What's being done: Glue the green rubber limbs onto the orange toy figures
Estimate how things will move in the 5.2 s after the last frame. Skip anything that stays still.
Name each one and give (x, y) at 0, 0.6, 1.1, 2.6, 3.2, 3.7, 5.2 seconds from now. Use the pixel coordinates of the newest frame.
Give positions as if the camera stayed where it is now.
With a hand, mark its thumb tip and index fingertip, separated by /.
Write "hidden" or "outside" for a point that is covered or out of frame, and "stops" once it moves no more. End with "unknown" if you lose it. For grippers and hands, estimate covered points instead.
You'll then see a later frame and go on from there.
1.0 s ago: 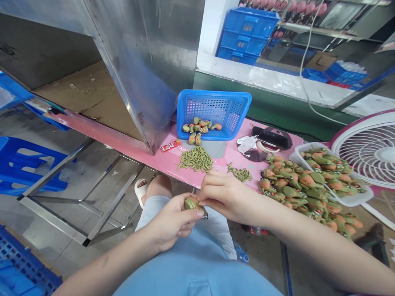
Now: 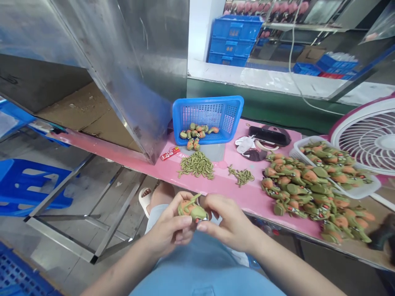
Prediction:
green and orange toy figure: (193, 210) (198, 213) (204, 222) (206, 229) (206, 230) (205, 226) (203, 208)
left hand: (196, 216)/(194, 203) (199, 219)/(204, 201) (204, 226)/(209, 212) (203, 233)/(213, 219) (200, 235)/(210, 217) (201, 231)/(210, 216) (198, 207)/(200, 189)
right hand: (198, 224)/(208, 222) (202, 227)/(206, 219) (218, 214)/(225, 231) (219, 223)/(223, 241) (217, 225)/(221, 243) (221, 221)/(225, 239) (208, 219)/(208, 211)

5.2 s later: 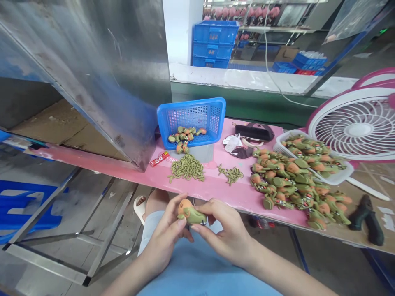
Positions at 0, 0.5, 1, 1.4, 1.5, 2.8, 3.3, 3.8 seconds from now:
green and orange toy figure: (191, 214) (212, 192) (212, 201) (211, 202) (211, 203) (201, 204) (199, 209) (211, 179)
left hand: (186, 213)/(188, 194) (189, 210)/(188, 190) (175, 222)/(186, 224) (181, 228)/(191, 227) (183, 236)/(191, 241) unknown
right hand: (195, 225)/(195, 216) (213, 200)/(216, 200) (221, 207)/(221, 209) (218, 209)/(219, 210) (218, 208)/(220, 211) (209, 209)/(211, 209) (208, 214)/(208, 212) (213, 185)/(215, 187)

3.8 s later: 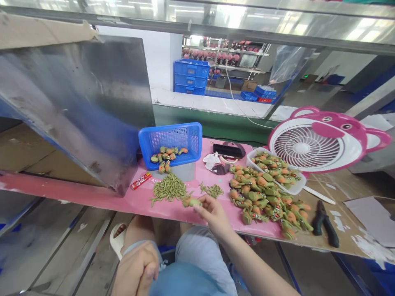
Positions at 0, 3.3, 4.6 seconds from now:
green and orange toy figure: (191, 201) (134, 272) (157, 265)
white utility knife: (319, 195) (167, 265) (177, 279)
right hand: (193, 208)/(196, 210) (177, 256)/(173, 245) (178, 293)/(183, 277)

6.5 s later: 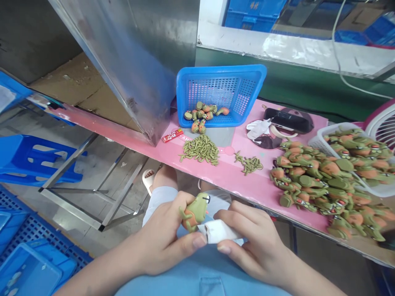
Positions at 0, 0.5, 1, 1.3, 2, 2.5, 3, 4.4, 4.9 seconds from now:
green and orange toy figure: (195, 212) (198, 214) (197, 217) (199, 217) (199, 217) (197, 215) (198, 214) (199, 218) (201, 221)
white utility knife: (219, 231) (219, 234) (217, 232) (220, 234) (224, 233) (222, 235) (221, 235) (220, 238) (223, 242)
left hand: (210, 232)/(200, 218) (213, 236)/(200, 223) (204, 231)/(199, 227) (209, 233)/(200, 225) (210, 234)/(200, 226) (210, 247)/(202, 220) (215, 239)/(200, 223) (207, 237)/(199, 228) (216, 251)/(203, 227)
right hand: (222, 245)/(215, 228) (223, 249)/(214, 232) (218, 244)/(217, 228) (220, 247)/(215, 228) (224, 245)/(223, 225) (227, 252)/(215, 235) (223, 250)/(214, 238) (219, 254)/(218, 233) (226, 258)/(217, 238)

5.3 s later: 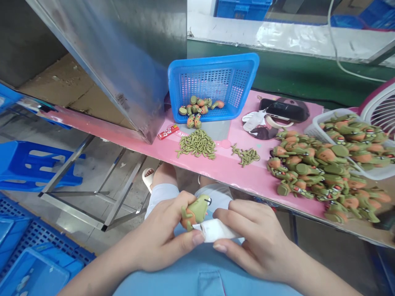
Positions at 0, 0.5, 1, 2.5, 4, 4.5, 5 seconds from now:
green and orange toy figure: (196, 212) (193, 208) (197, 207) (192, 195) (329, 160) hidden hidden
white utility knife: (217, 230) (236, 206) (229, 181) (248, 150) (263, 134) stops
left hand: (206, 230)/(198, 222) (204, 228)/(193, 218) (214, 227)/(197, 217) (194, 204)/(198, 202) (216, 184)/(202, 169) unknown
right hand: (216, 242)/(216, 227) (232, 213)/(229, 207) (233, 188)/(222, 190) (246, 158)/(239, 157) (324, 161)/(328, 159) (317, 170)/(325, 166) (316, 169)/(342, 168)

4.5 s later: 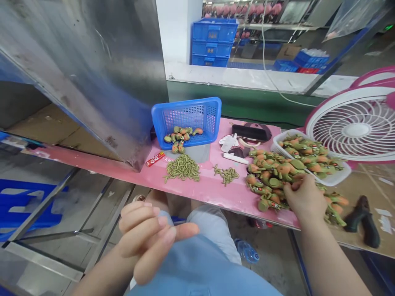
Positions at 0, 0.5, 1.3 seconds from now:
right hand: (286, 184)/(291, 180) (284, 183)/(300, 181) (277, 180)/(291, 178)

